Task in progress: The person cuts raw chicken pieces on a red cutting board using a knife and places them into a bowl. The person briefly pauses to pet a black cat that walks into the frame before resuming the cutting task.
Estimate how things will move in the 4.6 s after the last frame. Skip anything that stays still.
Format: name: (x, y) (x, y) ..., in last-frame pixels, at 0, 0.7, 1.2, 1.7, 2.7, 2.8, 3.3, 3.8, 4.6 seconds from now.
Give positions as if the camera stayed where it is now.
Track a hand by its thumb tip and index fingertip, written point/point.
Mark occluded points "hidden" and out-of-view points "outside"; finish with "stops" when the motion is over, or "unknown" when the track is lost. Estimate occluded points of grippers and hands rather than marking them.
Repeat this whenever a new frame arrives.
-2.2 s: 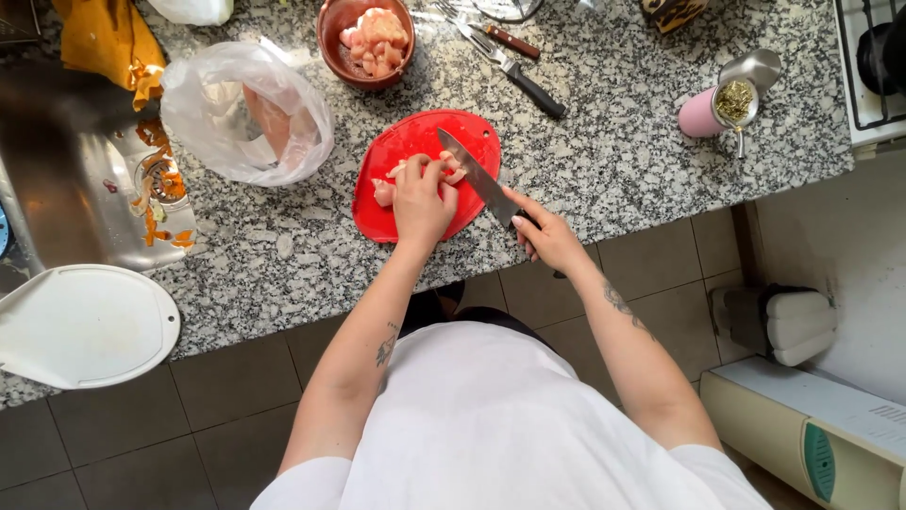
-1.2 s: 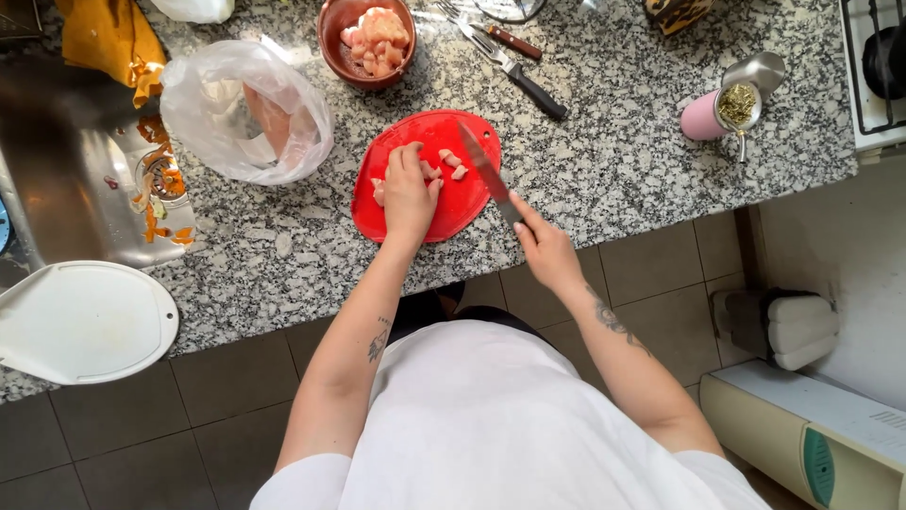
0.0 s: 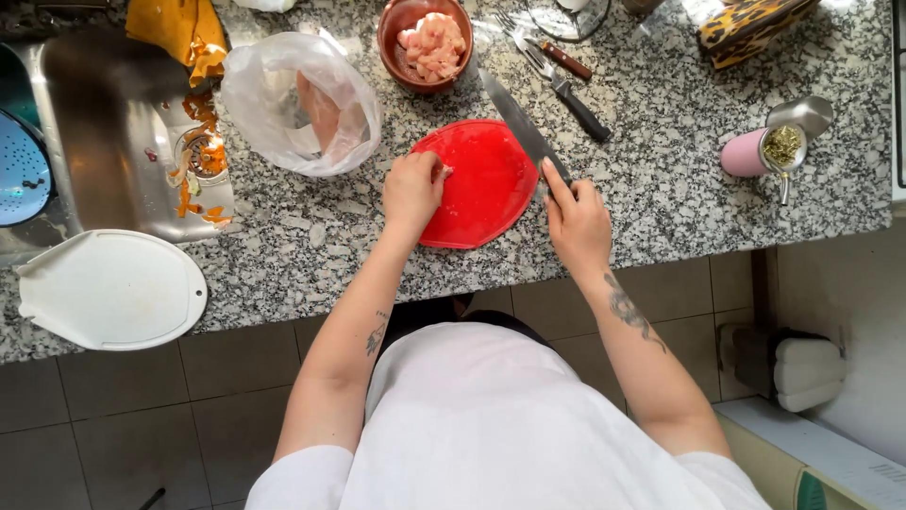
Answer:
large black-handled kitchen knife: (538, 147) (464, 202) (456, 191) (502, 203) (513, 229) (512, 228) (510, 235) (501, 222) (506, 193)
raw chicken chunk: (423, 197) (423, 197) (423, 197) (423, 197) (423, 197) (423, 197) (427, 203) (464, 183) (460, 192)
small raw chicken scrap: (444, 170) (440, 179) (445, 184) (504, 179) stops
left hand: (444, 174)/(436, 169) (441, 186)/(435, 176) (444, 188)/(438, 180) (437, 190)/(438, 173) (328, 145)/(312, 145) (194, 149)/(194, 115) (421, 210)/(424, 206) (467, 200)/(460, 188) (465, 202)/(462, 192)
right hand: (549, 199)/(546, 166) (487, 245)/(470, 213) (479, 240)/(462, 204) (524, 253)/(510, 217) (528, 269)/(524, 233) (529, 268)/(525, 233) (528, 274)/(517, 243) (518, 264)/(509, 232) (522, 239)/(511, 206)

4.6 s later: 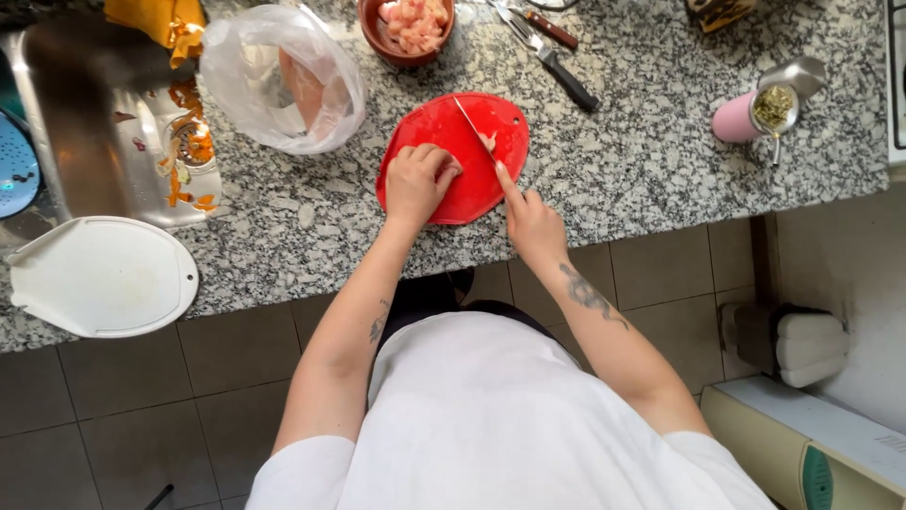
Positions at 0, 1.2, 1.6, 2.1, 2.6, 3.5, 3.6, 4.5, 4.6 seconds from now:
large black-handled kitchen knife: (491, 157) (463, 161) (457, 169) (462, 174) (485, 161) (466, 175) (476, 178) (533, 197) (544, 202)
raw chicken chunk: (447, 164) (447, 156) (446, 164) (450, 159) (445, 151) (454, 158) (457, 150) (463, 150) (464, 150)
left hand: (452, 172)/(448, 161) (446, 173)/(444, 157) (446, 176)/(442, 163) (449, 175)/(444, 160) (440, 168)/(446, 158) (430, 154)/(423, 144) (434, 160)/(428, 146) (472, 168)/(471, 161) (461, 152)/(460, 147)
right hand: (510, 204)/(497, 169) (490, 212)/(471, 176) (484, 219)/(469, 186) (489, 223)/(469, 186) (504, 204)/(488, 168) (490, 220)/(475, 184) (491, 209)/(487, 168) (552, 227)/(548, 204) (562, 228)/(557, 209)

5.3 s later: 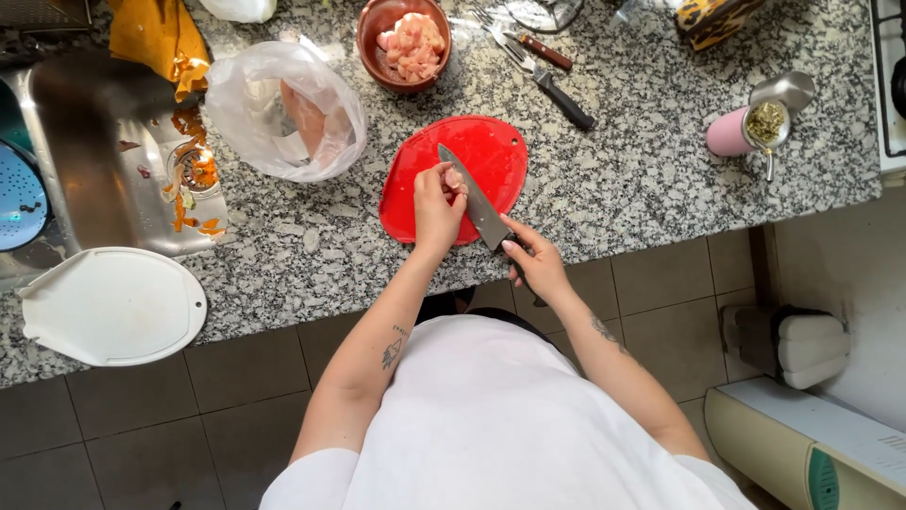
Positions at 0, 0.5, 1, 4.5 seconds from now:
large black-handled kitchen knife: (488, 221) (451, 38) (523, 107) hidden
raw chicken chunk: (454, 180) (395, 28) hidden hidden
left hand: (463, 198)/(448, 167) (382, 57)/(377, 5) (361, 110)/(356, 81) outside
right hand: (506, 243)/(504, 217) (474, 83)/(465, 53) (535, 146)/(531, 117) (232, 354)/(212, 339)

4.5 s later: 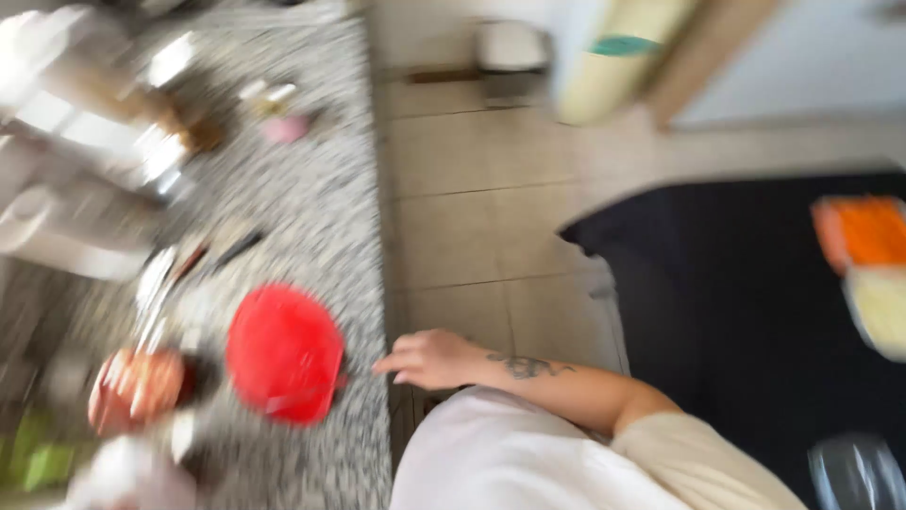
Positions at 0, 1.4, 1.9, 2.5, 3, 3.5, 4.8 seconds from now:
large black-handled kitchen knife: hidden hidden hidden (459, 140) (468, 183) (473, 182) (614, 176)
translucent plastic bag with chicken: (127, 479) (381, 159) (371, 154) (383, 153) (389, 168) stops
left hand: (110, 471)/(85, 464) (361, 155)/(358, 142) (336, 143)/(330, 134) (371, 163)/(366, 154) (365, 150)/(375, 142) (396, 151)/(392, 139) (525, 178)/(509, 168)
right hand: (393, 376)/(373, 368) (520, 99)/(512, 88) (503, 67)/(490, 52) (471, 158)/(464, 141) (478, 197)/(469, 184) (478, 199)/(471, 184) (637, 208)/(628, 183)

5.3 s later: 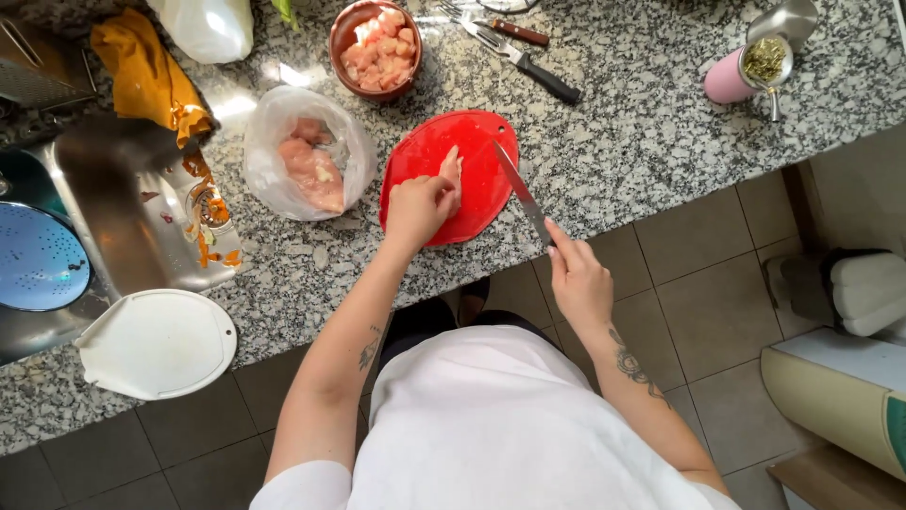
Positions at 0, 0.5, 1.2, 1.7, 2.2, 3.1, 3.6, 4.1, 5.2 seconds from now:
large black-handled kitchen knife: (532, 210) (516, 217) (511, 221) (490, 225) (502, 227) (473, 176) (480, 173) (452, 163) (463, 194)
long raw chicken strip: (449, 177) (445, 198) (417, 201) (417, 201) (428, 195) (456, 174) (443, 171) (445, 173) (436, 179)
left hand: (453, 195)/(451, 192) (437, 182)/(436, 175) (341, 188)/(335, 188) (124, 220)/(92, 212) (435, 209)/(438, 208) (461, 183)/(457, 171) (448, 182)/(443, 164) (451, 181)/(445, 165) (444, 188)/(438, 171)
right hand: (553, 250)/(544, 224) (537, 252)/(527, 226) (535, 251)/(528, 225) (514, 255)/(506, 227) (524, 260)/(518, 235) (498, 227)/(480, 189) (506, 218)/(490, 184) (479, 210)/(458, 177) (497, 239)/(476, 206)

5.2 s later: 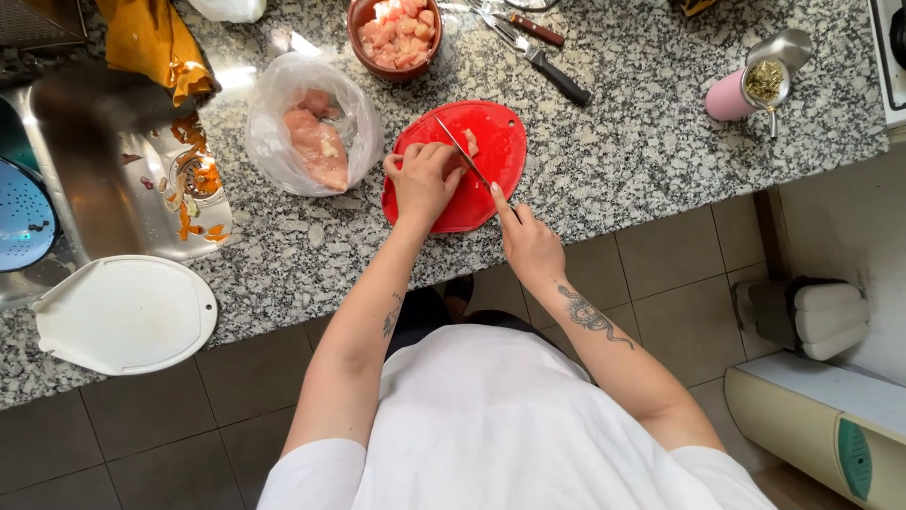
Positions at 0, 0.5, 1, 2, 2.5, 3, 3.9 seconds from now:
large black-handled kitchen knife: (481, 177) (472, 171) (480, 179) (462, 172) (487, 163) (448, 167) (465, 177)
long raw chicken strip: (453, 162) (453, 162) (453, 166) (444, 164) (444, 174) (436, 172) (432, 176)
left hand: (457, 172)/(454, 155) (453, 171)/(451, 159) (452, 176)/(451, 159) (444, 174)/(441, 162) (449, 188)/(443, 164) (439, 179)/(434, 167) (430, 184)/(427, 169)
right hand: (510, 226)/(494, 190) (502, 222)/(486, 186) (513, 229)/(492, 191) (492, 225)/(472, 188) (511, 211)/(496, 174) (473, 211)/(458, 177) (496, 227)/(476, 189)

